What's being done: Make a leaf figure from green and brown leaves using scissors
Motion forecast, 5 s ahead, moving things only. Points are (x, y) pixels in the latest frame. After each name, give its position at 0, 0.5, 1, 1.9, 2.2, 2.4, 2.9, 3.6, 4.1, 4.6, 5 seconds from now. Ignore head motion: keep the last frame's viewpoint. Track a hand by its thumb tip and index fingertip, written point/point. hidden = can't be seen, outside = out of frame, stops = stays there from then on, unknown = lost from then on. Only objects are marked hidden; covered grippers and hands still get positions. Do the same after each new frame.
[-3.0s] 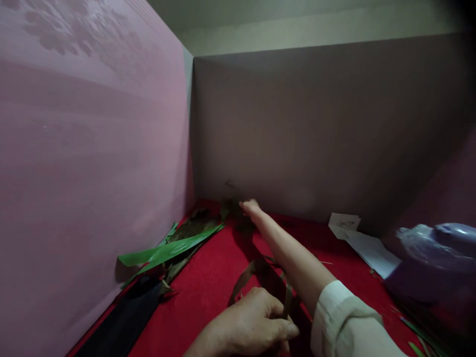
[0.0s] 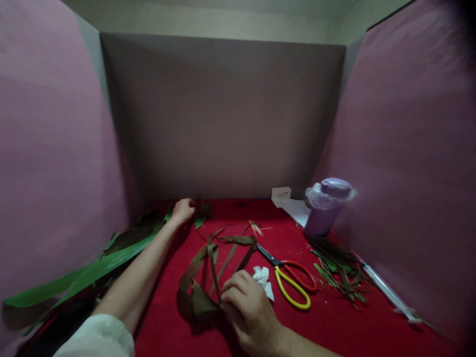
long brown leaf: (204, 280) (205, 276) (205, 275) (210, 284) (214, 280) (220, 271) (228, 268) (222, 287) (227, 293) (233, 276) (227, 286)
small green leaf scraps: (200, 216) (204, 202) (201, 200) (198, 218) stops
left hand: (196, 206)/(194, 202) (217, 217)/(217, 210) (215, 216)/(215, 210) (201, 238)/(200, 243) unknown
right hand: (227, 300)/(225, 309) (227, 300)/(224, 306) (227, 300)/(224, 306) (231, 302)/(227, 304) (233, 296)/(230, 301) (237, 288)/(231, 291) (240, 288)/(230, 284) (241, 281)/(246, 297) (243, 267)/(241, 282) (237, 249)/(237, 241) (292, 280)/(293, 279)

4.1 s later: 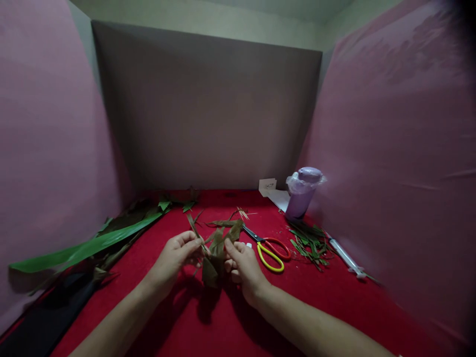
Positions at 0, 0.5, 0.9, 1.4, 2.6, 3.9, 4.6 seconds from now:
scissors with yellow and red handles: (267, 248) (267, 248) (265, 248) (259, 241) (244, 277) stops
long brown leaf: (213, 256) (219, 245) (214, 252) (213, 255) (215, 250) (216, 253) (218, 253)
right hand: (228, 235)/(226, 250) (223, 224)/(224, 220) (270, 250)/(270, 249) (253, 248)/(248, 228) (230, 302)/(229, 268) (230, 306)/(228, 265) (229, 302)/(229, 273)

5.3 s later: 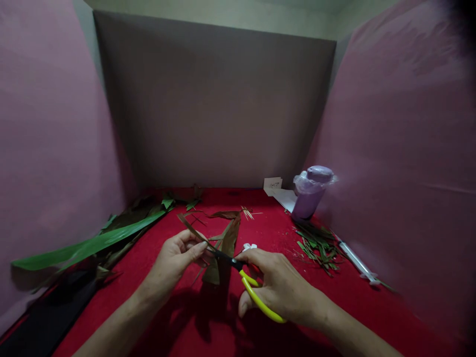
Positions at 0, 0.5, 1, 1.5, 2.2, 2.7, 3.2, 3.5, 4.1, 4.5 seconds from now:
right hand: (233, 317)/(239, 270) (229, 311)/(233, 271) (230, 307)/(233, 267) (230, 303)/(234, 265) (232, 301)/(234, 265) (233, 298)/(233, 268) (231, 307)/(235, 269) (228, 305)/(237, 265) (226, 298)/(239, 269) (230, 299)/(240, 270)

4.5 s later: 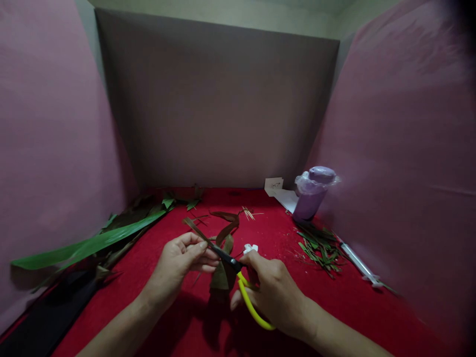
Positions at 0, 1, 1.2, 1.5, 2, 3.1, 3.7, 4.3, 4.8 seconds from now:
right hand: (231, 300)/(241, 271) (233, 299)/(249, 282) (231, 301)/(248, 281) (233, 294)/(247, 281) (237, 288)/(242, 282) (228, 299)/(239, 279) (228, 304)/(239, 278) (224, 311)/(240, 282) (231, 297)/(237, 281)

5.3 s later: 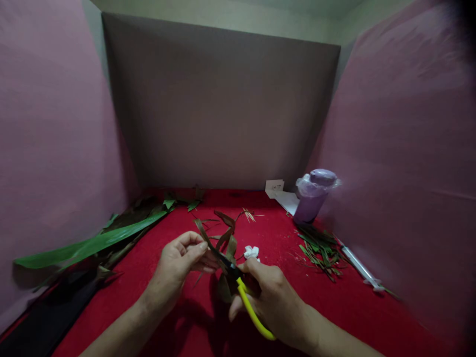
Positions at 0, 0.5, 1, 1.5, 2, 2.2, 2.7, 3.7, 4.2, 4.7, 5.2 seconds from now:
left hand: (211, 244)/(206, 249) (211, 245)/(206, 251) (214, 247)/(209, 254) (214, 247)/(210, 254) (215, 249)/(210, 255) (217, 251)/(211, 257) (217, 252)/(212, 257) (218, 252)/(212, 254) (213, 247)/(208, 251) (216, 252)/(211, 255) (218, 251)/(213, 256)
right hand: (229, 301)/(241, 288) (227, 331)/(246, 288) (227, 324)/(246, 289) (228, 310)/(244, 289) (226, 331)/(244, 288) (225, 323)/(243, 288) (227, 337)/(246, 289) (229, 303)/(243, 289) (228, 321)/(245, 292) (226, 330)/(243, 288) (227, 316)/(240, 291)

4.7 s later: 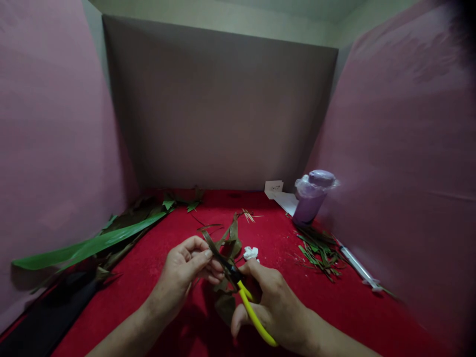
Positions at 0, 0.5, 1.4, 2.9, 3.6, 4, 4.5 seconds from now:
left hand: (216, 252)/(211, 256) (217, 252)/(213, 257) (210, 245)/(206, 249) (214, 247)/(207, 252) (216, 250)/(211, 255) stops
right hand: (226, 331)/(242, 289) (226, 317)/(239, 292) (229, 316)/(242, 294) (230, 314)/(244, 294) (229, 332)/(248, 291) (228, 329)/(247, 292) (232, 336)/(247, 292)

